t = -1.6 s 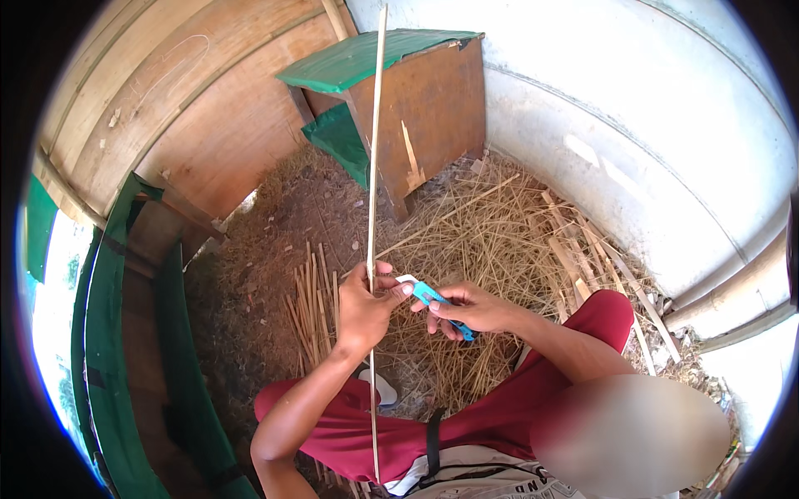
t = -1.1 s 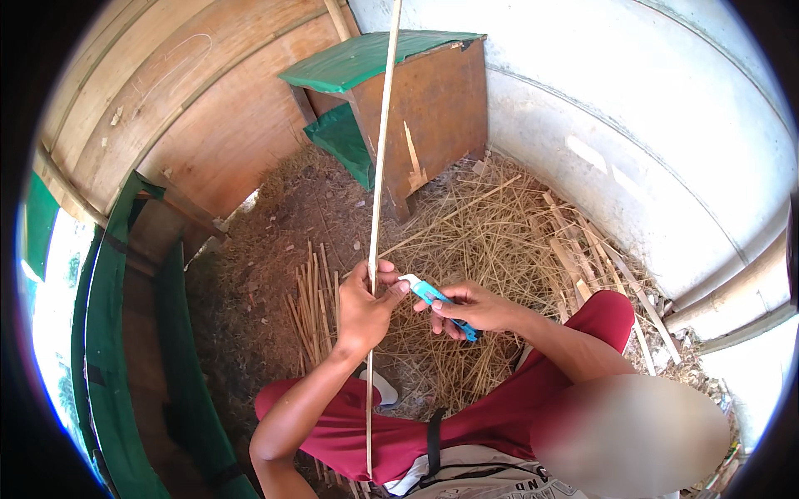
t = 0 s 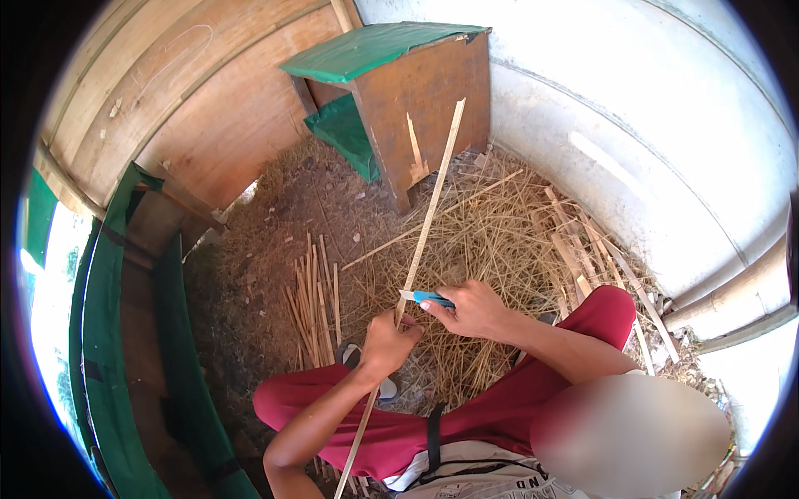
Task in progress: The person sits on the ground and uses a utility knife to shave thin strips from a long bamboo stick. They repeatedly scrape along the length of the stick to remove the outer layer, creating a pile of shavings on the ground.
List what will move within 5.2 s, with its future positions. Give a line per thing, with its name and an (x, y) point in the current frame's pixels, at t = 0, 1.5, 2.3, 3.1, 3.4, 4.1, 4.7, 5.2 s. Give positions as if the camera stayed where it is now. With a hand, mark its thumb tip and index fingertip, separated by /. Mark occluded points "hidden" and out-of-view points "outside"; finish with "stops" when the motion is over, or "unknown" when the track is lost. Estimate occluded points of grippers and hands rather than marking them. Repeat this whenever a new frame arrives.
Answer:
long bamboo stick: (403, 299) (418, 326) (395, 351) (408, 328) (415, 316) (419, 344) (418, 364) (364, 355)
blue utility knife: (438, 301) (485, 255) (515, 229) (448, 303) (452, 309) (473, 276) (491, 262) (507, 262)
left hand: (419, 330)/(406, 325) (413, 375)/(405, 368) (371, 442)/(358, 433) (428, 354)/(408, 360) (427, 343)/(415, 349) (416, 380)/(410, 377) (382, 464)/(367, 464) (359, 481)/(342, 484)
right hand: (427, 307)/(446, 306) (484, 256)/(488, 259) (515, 237)/(516, 237) (448, 308)/(458, 308) (449, 314)/(461, 313) (468, 280)/(472, 280) (488, 264)/(492, 263) (502, 262)/(505, 263)

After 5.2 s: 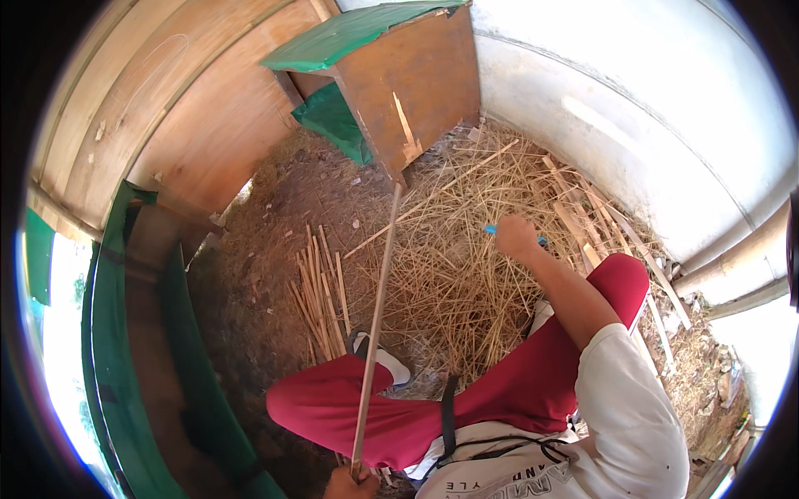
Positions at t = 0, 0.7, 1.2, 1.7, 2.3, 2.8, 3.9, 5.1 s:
long bamboo stick: (372, 343) (415, 306) (421, 318) (420, 319) (439, 341) (404, 359) (425, 311) (428, 341)
blue utility knife: (509, 233) (449, 298) (461, 287) (458, 287) (487, 246) (504, 225) (468, 285) (491, 240)
left hand: (378, 472)/(362, 478) (422, 337)/(416, 343) (426, 348)/(420, 348) (426, 353)/(420, 353) (428, 419)/(417, 422) (389, 463)/(377, 468) (432, 338)/(417, 331) (415, 414)/(407, 411)
right hand: (504, 234)/(508, 235) (455, 307)/(461, 302) (457, 295)/(461, 292) (452, 290)/(457, 291) (483, 251)/(487, 247) (500, 229)/(505, 228) (466, 289)/(470, 288) (487, 240)/(490, 241)

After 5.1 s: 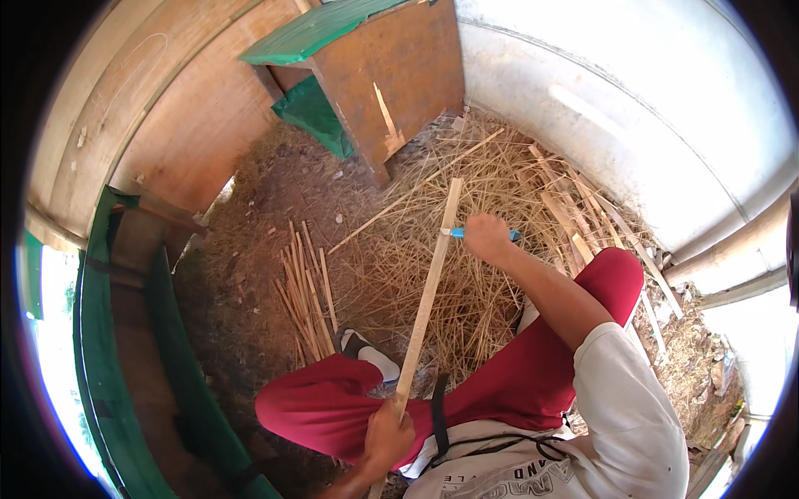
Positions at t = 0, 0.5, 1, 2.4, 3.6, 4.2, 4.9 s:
long bamboo stick: (416, 339) (419, 363) (358, 341) (414, 317) (412, 355) (391, 331) (415, 291)
blue utility knife: (478, 233) (496, 232) (481, 275) (449, 279) (505, 225) (446, 254) (453, 229)
left hand: (405, 414)/(397, 411) (381, 449)/(378, 450) (381, 446)/(367, 448) (425, 353)/(418, 356) (394, 477)/(379, 479) (407, 426)/(383, 422) (431, 372)/(404, 380)
right hand: (474, 234)/(476, 234) (491, 234)/(493, 234) (491, 285)/(496, 282) (444, 283)/(448, 283) (498, 227)/(500, 225) (419, 245)/(443, 272) (424, 249)/(454, 256)

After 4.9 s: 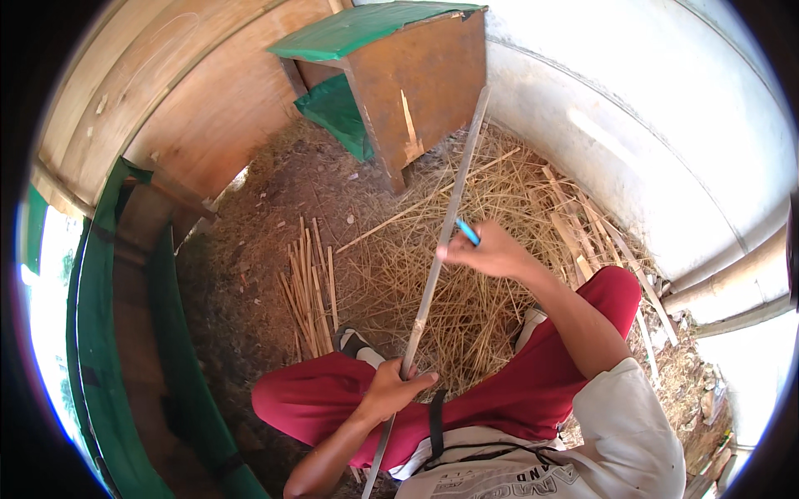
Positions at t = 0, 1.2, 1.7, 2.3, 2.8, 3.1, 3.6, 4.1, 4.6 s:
long bamboo stick: (428, 293) (423, 331) (418, 364) (414, 326) (416, 327) (411, 333) (426, 346) (425, 365) (400, 350)
blue utility knife: (472, 237) (469, 267) (503, 244) (457, 306) (452, 296) (449, 295) (481, 253) (506, 247) (509, 245)
left hand: (435, 374)/(408, 380) (426, 396)/(409, 398) (381, 476)/(361, 474) (430, 393)/(406, 391) (423, 386)/(413, 391) (419, 390)/(407, 393) (413, 437)/(396, 437) (390, 477)/(372, 476) (373, 489)/(352, 480)
right hand: (442, 253)/(470, 263) (464, 270)/(470, 271) (498, 246)/(503, 245) (454, 312)/(457, 310) (449, 303)/(453, 301) (446, 302)/(450, 300) (475, 255)/(479, 254) (496, 249)/(499, 248) (503, 246)/(507, 246)

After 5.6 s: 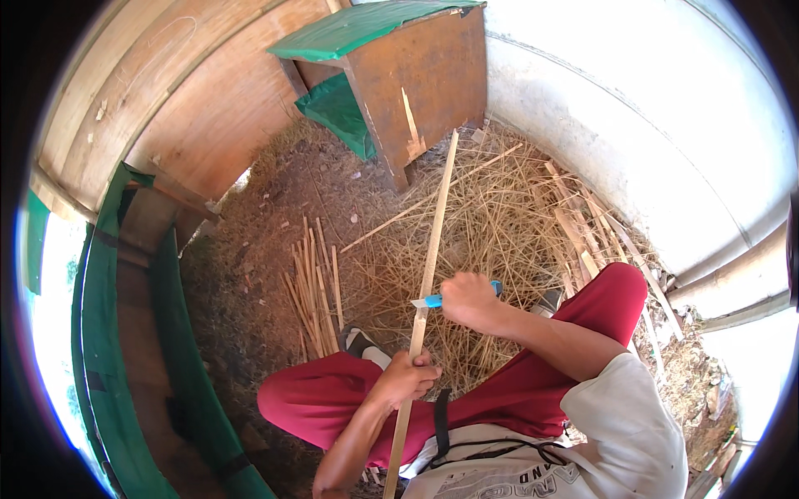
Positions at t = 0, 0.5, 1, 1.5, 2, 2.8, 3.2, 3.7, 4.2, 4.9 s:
long bamboo stick: (421, 317) (420, 319) (424, 326) (423, 340) (421, 346) (418, 358) (412, 370) (392, 369) (393, 337) (403, 296)
blue utility knife: (457, 296) (455, 290) (465, 267) (477, 252) (481, 248) (487, 246) (493, 245) (518, 248) (465, 245) (439, 285)
left hand: (441, 371)/(416, 365) (441, 376)/(415, 370) (433, 400)/(411, 393) (410, 442)/(391, 439) (399, 464)/(379, 461) (383, 471)/(379, 473) (376, 480)/(373, 482) (366, 497)/(354, 497) (397, 451)/(367, 445) (417, 362)/(401, 368)
right hand: (452, 301)/(457, 299) (449, 292)/(454, 293) (457, 268)/(460, 269) (471, 252)/(474, 251) (475, 248)/(478, 247) (483, 245)/(486, 246) (486, 246)/(489, 246) (509, 247)/(514, 246) (465, 254)/(474, 252) (440, 293)/(448, 291)

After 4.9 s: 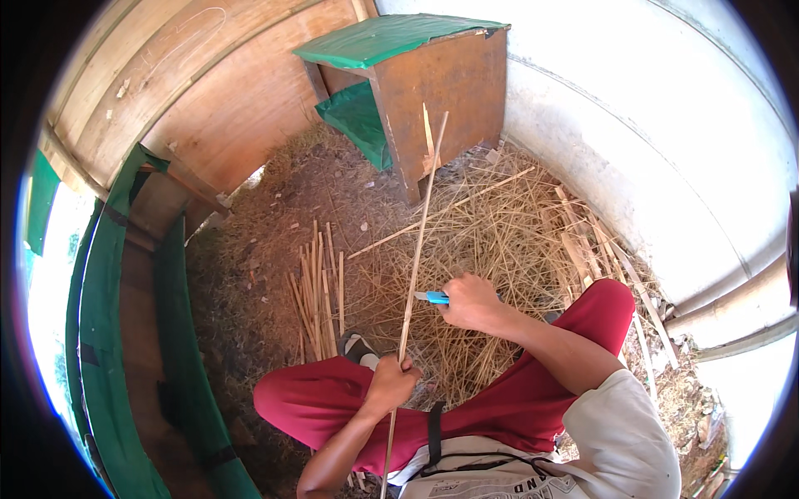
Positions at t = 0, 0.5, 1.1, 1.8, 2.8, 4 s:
long bamboo stick: (409, 306) (413, 319) (426, 336) (419, 369) (395, 344) (414, 313)
blue utility knife: (446, 298) (454, 299) (474, 269) (505, 255) (479, 247) (463, 300)
left hand: (417, 371)/(401, 375) (412, 375)/(407, 377) (417, 413)/(405, 416) (374, 484)/(354, 482) (378, 471)/(349, 461) (427, 372)/(413, 380)
right hand: (446, 306)/(454, 304) (450, 301)/(454, 303) (467, 274)/(469, 274) (498, 254)/(500, 256) (467, 252)/(476, 263) (454, 307)/(465, 306)

